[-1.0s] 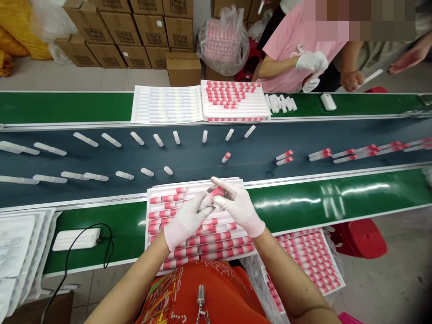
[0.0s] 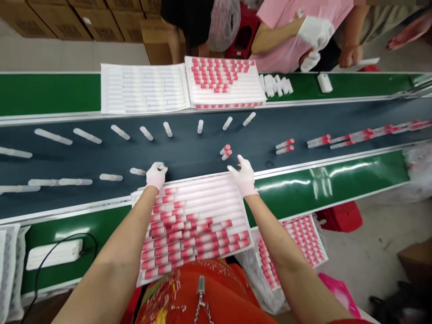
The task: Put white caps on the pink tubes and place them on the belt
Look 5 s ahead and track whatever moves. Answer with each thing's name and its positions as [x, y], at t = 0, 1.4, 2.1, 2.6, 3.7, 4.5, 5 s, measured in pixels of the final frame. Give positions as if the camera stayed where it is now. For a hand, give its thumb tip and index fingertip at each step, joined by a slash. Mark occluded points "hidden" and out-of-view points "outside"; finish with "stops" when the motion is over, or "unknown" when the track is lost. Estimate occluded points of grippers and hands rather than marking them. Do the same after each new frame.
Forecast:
pink tube: hidden [200, 219] [243, 168] stops
white cap: [161, 167] [194, 224] [236, 172] stops
pink tube: hidden hidden hidden [200, 231] [214, 206] [246, 176] [246, 176]
white cap: [138, 171] [138, 171] [156, 170] [145, 207] [199, 216] [239, 178] [239, 178]
pink tube: hidden hidden hidden hidden hidden [217, 228] [221, 215]
white cap: [111, 177] [111, 177] [111, 177] [111, 177] [111, 177] [136, 172] [192, 230]
left hand: [165, 169]/[164, 166] [206, 209]/[207, 200] [163, 170]/[162, 167] [160, 197]/[161, 192] [189, 209]/[185, 188] [146, 171]/[146, 170] [198, 232]/[200, 221]
right hand: [228, 170]/[234, 159] [198, 212]/[191, 203] [211, 188]/[211, 176] [201, 232]/[197, 230] [210, 195]/[210, 186] [220, 242]/[214, 230] [214, 221]/[213, 211]

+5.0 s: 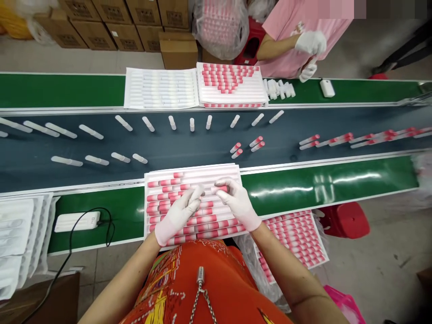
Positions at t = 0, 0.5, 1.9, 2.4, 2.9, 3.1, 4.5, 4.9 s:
pink tube: [221, 189] [212, 184] [219, 145] stops
white cap: [196, 193] [201, 191] [211, 141] stops
pink tube: hidden hidden hidden [206, 202] [202, 179] [199, 168] [232, 149] [234, 150]
white cap: [140, 158] [140, 158] [152, 150] [154, 153] [168, 184] [185, 180] [227, 153] [229, 153]
white cap: [120, 157] [120, 157] [120, 157] [120, 157] [120, 157] [120, 157] [154, 156] [180, 159]
left hand: [201, 199]/[203, 195] [207, 197]/[202, 200] [162, 158]/[158, 151] [162, 151]/[158, 151] [179, 181]/[183, 177] [194, 183]/[195, 176] [162, 160]/[153, 153] [180, 165]/[181, 157]
right hand: [215, 192]/[215, 186] [211, 191]/[205, 177] [210, 195]/[207, 187] [210, 214]/[206, 207] unknown

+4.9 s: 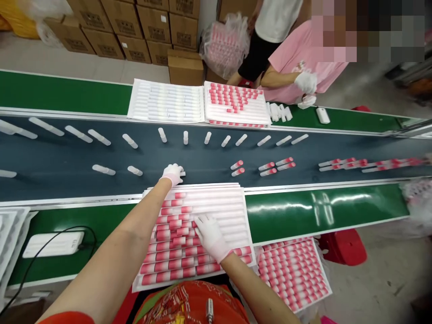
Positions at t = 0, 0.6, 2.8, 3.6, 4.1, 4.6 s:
pink tube: [196, 224] [195, 222] [229, 163] stops
white cap: [181, 173] [160, 197] [224, 167] stops
pink tube: hidden hidden [184, 227] [202, 203] [203, 195] [237, 170]
white cap: [135, 170] [135, 170] [154, 194] [188, 220] [196, 198] [231, 169]
white cap: [104, 169] [104, 169] [104, 169] [104, 169] [104, 169] [143, 165]
left hand: [181, 179]/[182, 171] [163, 196]/[165, 189] [162, 195]/[163, 188] [195, 215]/[186, 225] [194, 203]/[189, 190] [151, 170]/[143, 164]
right hand: [199, 228]/[195, 223] [198, 224]/[191, 218] [186, 235]/[183, 234] [204, 209]/[196, 203] [204, 195]/[206, 189] [230, 178]/[236, 171]

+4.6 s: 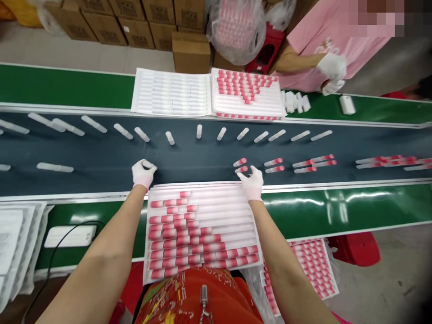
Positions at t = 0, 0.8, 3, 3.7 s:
pink tube: [244, 169] [252, 172] stops
pink tube: hidden [200, 198] [226, 163] [230, 162]
white cap: [146, 165] [171, 235] [218, 164] [225, 167]
white cap: [55, 167] [55, 167] [75, 167] [140, 212]
left hand: [155, 169]/[147, 163] [184, 217]/[188, 209] [92, 162]/[89, 162] [148, 213]/[150, 204]
right hand: [236, 178]/[243, 171] [202, 196]/[201, 179] [222, 163]/[229, 159] [187, 200]/[185, 199]

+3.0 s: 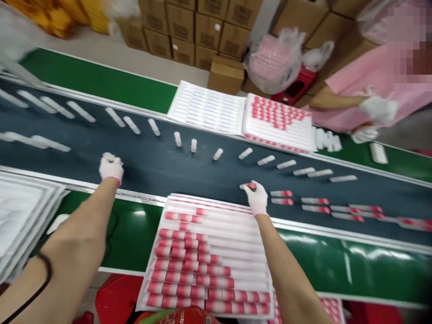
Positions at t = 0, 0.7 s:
white cap: [109, 157] [166, 233]
left hand: [123, 155]/[120, 155] [168, 224]/[169, 213]
right hand: [246, 185]/[252, 181] [204, 216]/[201, 215]

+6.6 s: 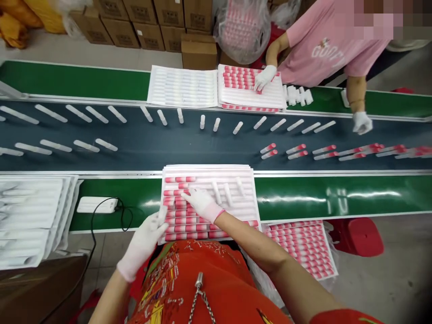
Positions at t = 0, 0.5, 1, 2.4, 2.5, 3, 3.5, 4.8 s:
pink tube: [185, 192] [220, 165] [234, 162] [245, 141] [245, 145] stops
white cap: hidden [208, 174] [219, 172] [242, 142] [245, 146] stops
pink tube: hidden hidden hidden hidden hidden [206, 198] [197, 189] [234, 165]
white cap: hidden hidden hidden [197, 187] [197, 186] [176, 168] [175, 178] [214, 177]
right hand: [195, 202]/[184, 197] [222, 170]/[220, 161] [218, 178]/[220, 166] [238, 149]/[242, 145] [239, 161]/[242, 158] [205, 202]/[201, 202] [198, 197]/[199, 196] [217, 178]/[215, 169]

